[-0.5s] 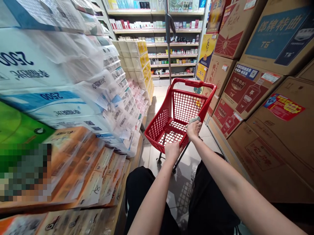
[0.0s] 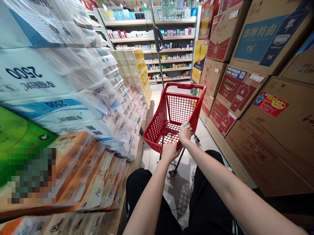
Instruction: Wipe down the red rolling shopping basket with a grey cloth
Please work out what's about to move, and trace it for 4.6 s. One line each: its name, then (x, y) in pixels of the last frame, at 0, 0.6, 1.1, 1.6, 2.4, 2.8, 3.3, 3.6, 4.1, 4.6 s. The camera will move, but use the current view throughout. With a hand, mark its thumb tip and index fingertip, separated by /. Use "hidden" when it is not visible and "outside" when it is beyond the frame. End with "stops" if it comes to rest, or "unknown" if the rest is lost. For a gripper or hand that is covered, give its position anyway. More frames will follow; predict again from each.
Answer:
red rolling shopping basket: (174, 120) (167, 119) (161, 120) stops
grey cloth: (185, 126) (182, 123) (176, 135) (174, 132) (174, 137) (177, 130) (176, 133) (179, 145) (167, 145) (169, 143)
left hand: (180, 148)/(177, 146) (175, 144)/(175, 144) (169, 145)/(170, 142) (167, 146)/(165, 145) (167, 145)/(166, 144) (172, 146)/(170, 145) (169, 145)/(170, 145) (167, 147)/(167, 144) (163, 148)/(161, 148) (163, 149)/(161, 149)
right hand: (184, 132)/(187, 128) (180, 127)/(183, 124) (173, 138)/(177, 136) (173, 136)/(176, 133) (173, 138)/(176, 136) (179, 130)/(180, 128) (177, 134)/(179, 132) (183, 141)/(183, 138) (169, 145)/(165, 144) (167, 149)/(165, 140)

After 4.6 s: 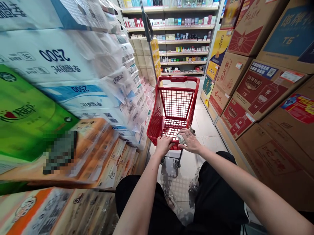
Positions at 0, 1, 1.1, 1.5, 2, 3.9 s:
grey cloth: (182, 138) (187, 140) (187, 140) (187, 146) hidden (187, 155)
left hand: (174, 143)/(173, 142) (176, 144)/(175, 144) (177, 144)/(175, 143) (179, 143)/(177, 142) (179, 141)/(181, 140) (181, 143)/(184, 139)
right hand: (179, 143)/(178, 135) (187, 144)/(186, 140) (187, 143)/(186, 139) (189, 145)/(185, 145) unknown

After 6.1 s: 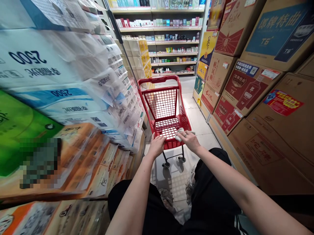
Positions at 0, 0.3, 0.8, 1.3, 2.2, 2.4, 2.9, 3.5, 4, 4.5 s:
grey cloth: (180, 135) (191, 129) (177, 139) (184, 137) (187, 131) (181, 137) (193, 128) (184, 131) stops
right hand: (183, 137)/(177, 133) (191, 133)/(188, 128) (179, 138)/(179, 138) (185, 134)/(186, 134) (188, 134)/(185, 131) (176, 137)/(173, 136) (190, 132)/(188, 131) (182, 134)/(183, 131) (171, 138)/(172, 134) (174, 138)/(175, 134)

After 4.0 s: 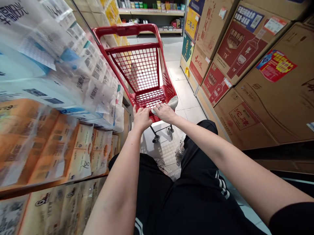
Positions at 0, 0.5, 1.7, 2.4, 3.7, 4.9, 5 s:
grey cloth: (167, 106) (167, 106) (177, 103) (172, 107) (183, 103) (189, 100) (185, 104)
left hand: (149, 119)/(151, 115) (150, 119)/(152, 115) (156, 118)/(159, 108) (157, 117)/(159, 114) (161, 118)/(163, 114) (168, 119)/(172, 114) (169, 118)/(173, 114)
right hand: (155, 113)/(155, 110) (158, 114)/(159, 110) (174, 99)/(176, 103) (172, 109)/(171, 105) (186, 101)/(185, 101) (187, 98)/(189, 99) (181, 102)/(187, 102)

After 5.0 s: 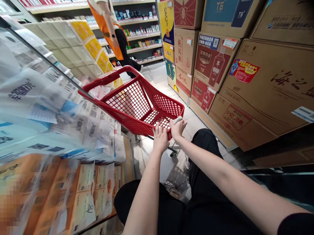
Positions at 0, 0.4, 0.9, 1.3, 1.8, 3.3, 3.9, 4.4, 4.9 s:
red rolling shopping basket: (139, 108) (139, 108) (140, 107) (140, 106) (140, 106) (135, 117) (132, 117) stops
grey cloth: (177, 121) (185, 110) (181, 115) (186, 109) (182, 119) (187, 116) (182, 121) stops
left hand: (165, 138)/(168, 132) (164, 139)/(170, 131) (162, 134)/(166, 124) (165, 123)/(163, 121) (166, 122)/(164, 120) (170, 120)/(170, 120) (169, 118)/(169, 120) (169, 117)/(169, 119) (169, 117)/(169, 113)
right hand: (174, 120)/(179, 118) (181, 111)/(184, 109) (178, 118)/(181, 113) (182, 113)/(184, 109) (178, 119)/(181, 119) (188, 111)/(188, 113) (182, 120)/(181, 119) (182, 121)/(181, 121) (184, 115)/(182, 117)

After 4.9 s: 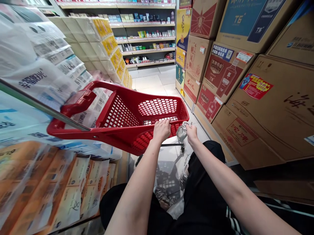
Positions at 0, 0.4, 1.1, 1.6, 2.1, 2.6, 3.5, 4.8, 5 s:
red rolling shopping basket: (133, 118) (134, 119) (129, 121) (129, 121) (128, 122) (129, 123) (127, 124) (130, 122) (130, 123)
grey cloth: (183, 131) (191, 121) (171, 124) (178, 122) (174, 123) (182, 120) (172, 123) (174, 121) (171, 122)
left hand: (171, 124)/(171, 119) (145, 127)/(145, 125) (138, 130)/(139, 130) (140, 129)/(140, 129) (139, 131)/(139, 131) (131, 131)/(130, 129) (130, 131)/(129, 132) (136, 130)/(137, 131) (138, 130)/(137, 131)
right hand: (186, 124)/(184, 125) (191, 122)/(190, 115) (163, 125)/(161, 124) (178, 122)/(177, 121) (177, 123)/(174, 122) (181, 122)/(182, 121) (169, 123)/(169, 120) (170, 125)/(175, 117) (170, 124)/(175, 117)

